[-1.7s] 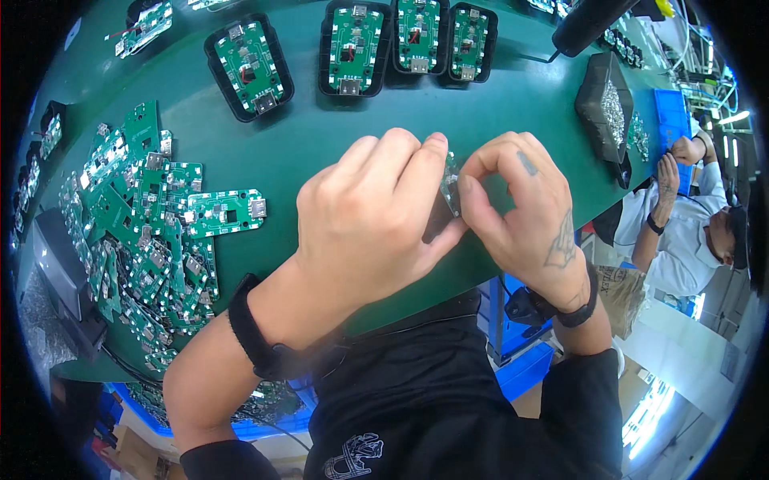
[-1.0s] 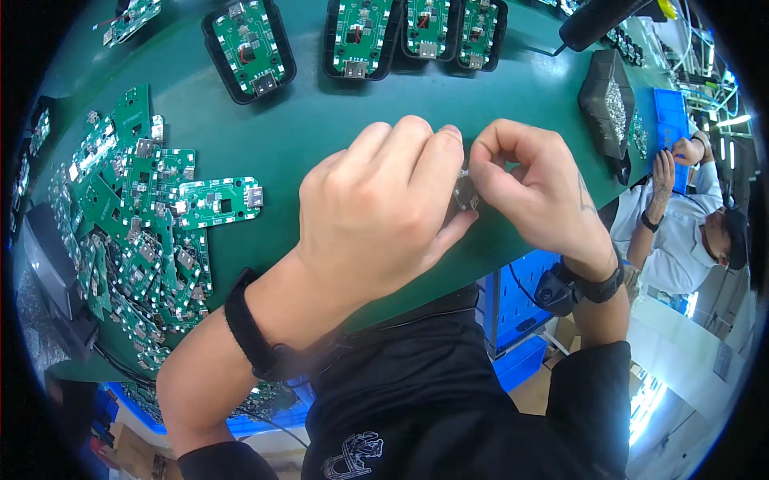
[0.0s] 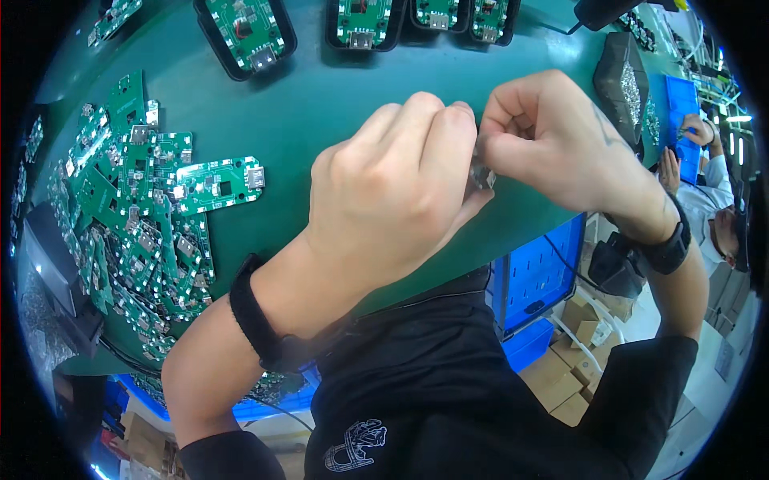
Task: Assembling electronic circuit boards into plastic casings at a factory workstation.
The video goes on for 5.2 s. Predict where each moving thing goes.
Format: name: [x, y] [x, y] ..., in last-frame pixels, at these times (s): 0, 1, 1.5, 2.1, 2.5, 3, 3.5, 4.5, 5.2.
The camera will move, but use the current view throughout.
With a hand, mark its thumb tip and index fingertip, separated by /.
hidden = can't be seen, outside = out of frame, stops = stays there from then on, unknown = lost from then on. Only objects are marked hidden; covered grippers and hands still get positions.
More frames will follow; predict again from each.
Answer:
black plastic casing with green circuit board: [479, 175] [462, 158] [453, 150] [457, 145] [457, 148] [459, 151] [455, 158] [466, 145] [471, 152]
left hand: [463, 186]/[459, 118] [452, 180]/[458, 116] [443, 184]/[454, 108] [444, 185]/[456, 104] [442, 183]/[457, 105] [445, 186]/[463, 108] [432, 191]/[461, 109] [441, 171]/[494, 55] [450, 192]/[505, 75]
right hand: [482, 148]/[493, 156] [499, 166]/[501, 160] [475, 197]/[469, 165] [469, 208]/[468, 159] [474, 208]/[473, 169] [465, 205]/[470, 161] [469, 207]/[468, 170] [454, 190]/[484, 119] [471, 198]/[473, 135]

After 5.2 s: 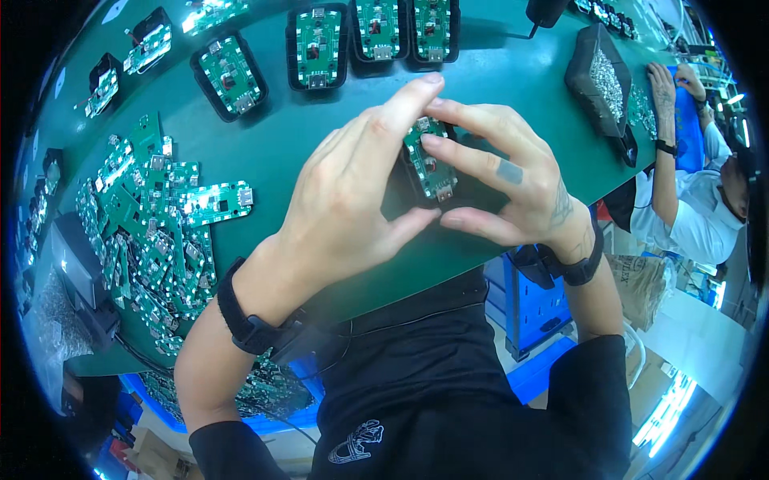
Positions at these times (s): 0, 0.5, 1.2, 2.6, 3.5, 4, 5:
black plastic casing with green circuit board: [430, 162] [427, 152] [374, 94] [387, 117] [502, 28] [474, 28] [489, 26]
left hand: [423, 204]/[437, 85] [423, 201]/[430, 85] [354, 140]/[345, 65] [363, 149]/[356, 85] [392, 183]/[364, 113] [377, 177]/[371, 132] outside
right hand: [443, 207]/[426, 145] [432, 206]/[424, 149] [396, 148]/[367, 55] [395, 171]/[366, 82] [485, 62]/[494, 29] [465, 56]/[469, 26] [476, 43]/[478, 33]

